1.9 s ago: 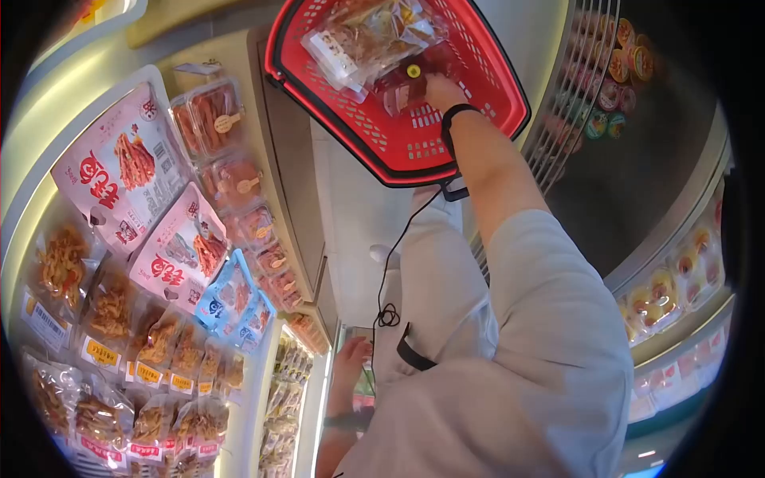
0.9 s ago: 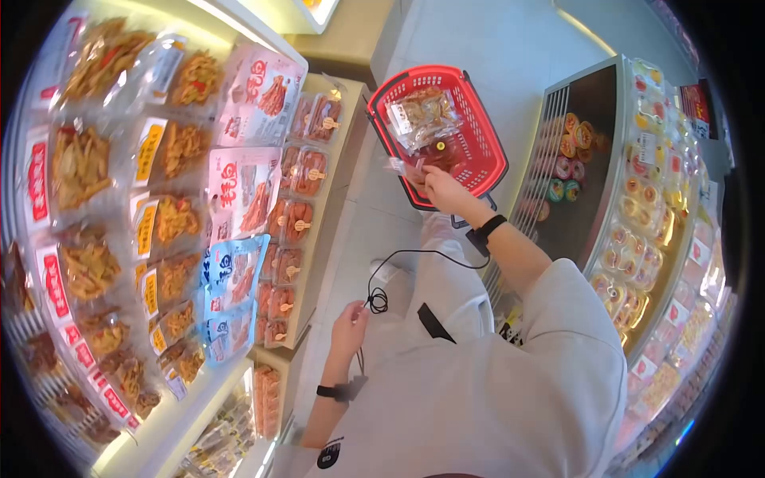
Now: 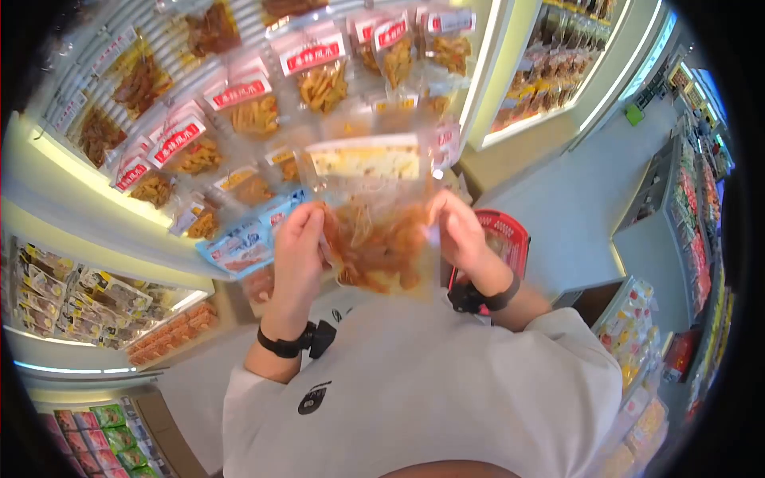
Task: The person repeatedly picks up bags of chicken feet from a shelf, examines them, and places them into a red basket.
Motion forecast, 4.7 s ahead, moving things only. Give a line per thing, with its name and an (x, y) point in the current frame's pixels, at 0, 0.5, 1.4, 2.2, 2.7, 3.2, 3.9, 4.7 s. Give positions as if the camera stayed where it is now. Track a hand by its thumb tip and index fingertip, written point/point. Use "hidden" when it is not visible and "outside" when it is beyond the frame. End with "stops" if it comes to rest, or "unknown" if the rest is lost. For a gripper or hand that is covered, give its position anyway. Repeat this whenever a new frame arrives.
clear bag of chicken feet with white label: (373, 213) (409, 96) outside outside outside outside outside outside
left hand: (318, 212)/(333, 207) (435, 163)/(450, 173) (342, 99)/(356, 48) (351, 127)/(344, 58) (402, 180)/(400, 158) (383, 177)/(412, 186) (396, 169)/(415, 179) (415, 167)/(433, 177)
right hand: (452, 221)/(427, 222) (450, 55)/(428, 50) outside outside outside outside outside outside

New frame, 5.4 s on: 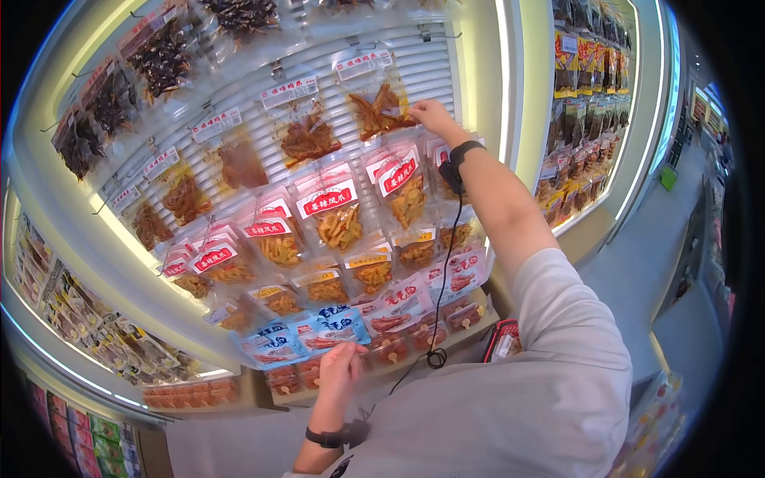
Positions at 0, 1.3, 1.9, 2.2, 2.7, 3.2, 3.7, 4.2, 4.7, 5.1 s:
clear bag of chicken feet with white label: hidden (498, 382) (514, 364) (482, 368) (347, 434) (334, 408) (377, 354) (472, 109) (468, 91) (439, 81)
left hand: (351, 344)/(365, 352) (441, 420)/(439, 427) (460, 393)/(456, 387) (435, 386)/(437, 361) (315, 440)/(327, 430) (321, 401)/(337, 407) (420, 362)/(435, 353) (389, 310)/(402, 312) (382, 318)/(393, 319) (380, 322)/(391, 323)
right hand: (409, 113)/(411, 115) (494, 378)/(495, 376) (521, 375)/(520, 375) (515, 360)/(512, 361) (383, 420)/(377, 412) (390, 427)/(367, 416) (414, 347)/(397, 344) (491, 67)/(481, 69) (483, 56)/(475, 57) (448, 56)/(448, 65)

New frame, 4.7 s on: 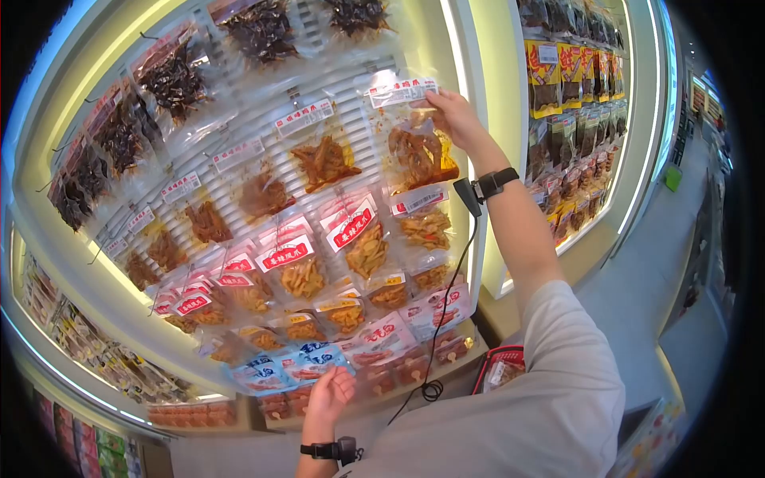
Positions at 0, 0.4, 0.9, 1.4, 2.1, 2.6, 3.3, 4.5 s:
clear bag of chicken feet with white label: (414, 135) (392, 122) (385, 122) (377, 124) stops
clear bag of chicken feet with white label: hidden hidden hidden hidden (496, 410) (500, 409) (368, 421) (181, 464)
left hand: (332, 369)/(343, 371) (331, 373)/(342, 374) (326, 384)/(336, 384) (372, 383)/(380, 386) (409, 430)/(407, 435) (416, 435)/(412, 440) (253, 439)/(256, 434) outside
right hand: (427, 92)/(418, 94) (399, 92)/(402, 101) (408, 119)/(410, 119) (482, 300)/(472, 300) (490, 414)/(492, 409) (496, 409)/(495, 411) (393, 402)/(391, 402) (177, 441)/(161, 435)

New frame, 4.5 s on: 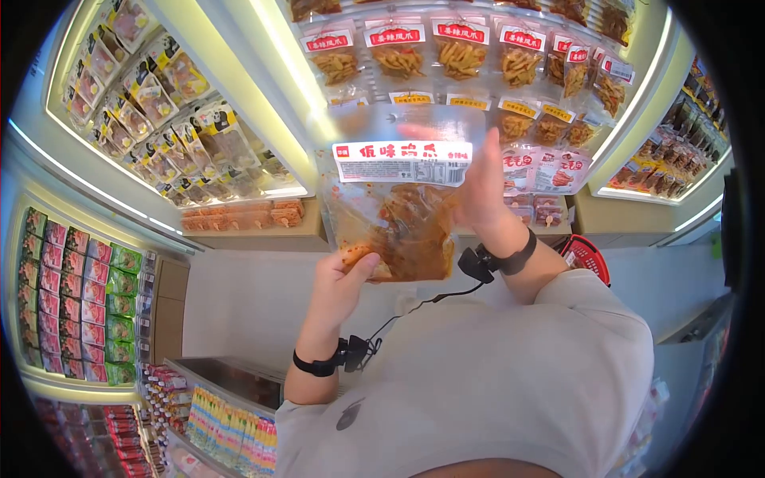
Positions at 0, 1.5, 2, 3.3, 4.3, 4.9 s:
clear bag of chicken feet with white label: (397, 197) (287, 82) (274, 72) (315, 44) outside outside
left hand: (375, 259)/(381, 254) (275, 127)/(275, 127) (286, 127)/(280, 112) (323, 103)/(307, 74) (270, 4)/(279, 5) (288, 3)/(296, 8)
right hand: (495, 121)/(401, 129) (311, 28)/(292, 26) (315, 6)/(299, 16) outside outside outside

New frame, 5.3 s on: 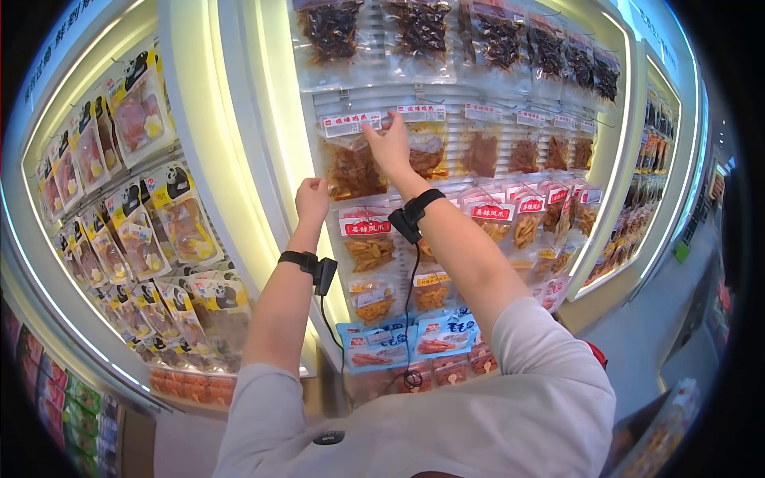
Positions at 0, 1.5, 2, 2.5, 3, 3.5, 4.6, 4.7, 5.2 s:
left hand: (325, 180)/(321, 183) (342, 202)/(316, 189) unknown
right hand: (366, 126)/(391, 116) (373, 159)/(394, 147) unknown

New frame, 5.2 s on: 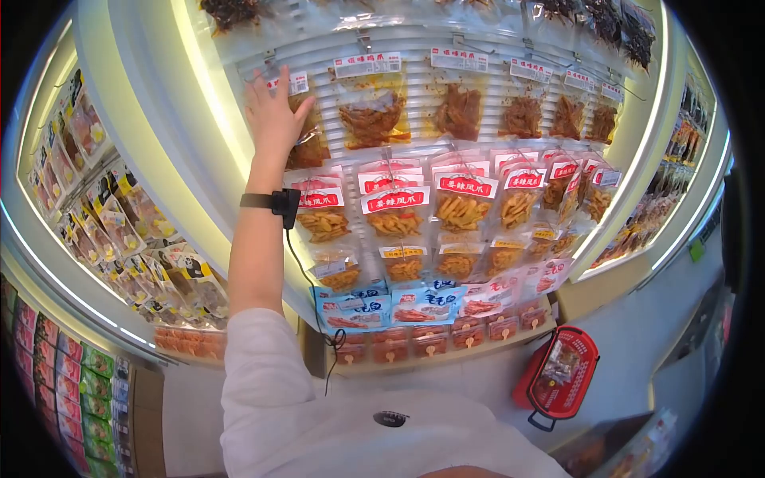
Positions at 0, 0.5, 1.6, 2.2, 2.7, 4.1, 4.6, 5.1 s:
clear bag of chicken feet with white label: (563, 361) (563, 361) (563, 361) (563, 361) (563, 361) (571, 356) (497, 291) (401, 146)
red shopping basket: (558, 373) (558, 373) (552, 383) (545, 399) (540, 404) (573, 391) (573, 391) hidden
left hand: (309, 98)/(286, 67) (364, 199)/(355, 178) (496, 393)/(491, 390) (496, 396)/(489, 396) (498, 407)/(492, 407) (541, 359)/(534, 364) (502, 339)/(501, 315) (371, 275)/(370, 252)
right hand: (490, 425)/(492, 415) (514, 429)/(511, 430) (534, 402)/(534, 402) (519, 396)/(525, 394) (509, 401)/(512, 393) (583, 376)/(584, 367) (566, 324)/(572, 291) (430, 170)/(428, 175)

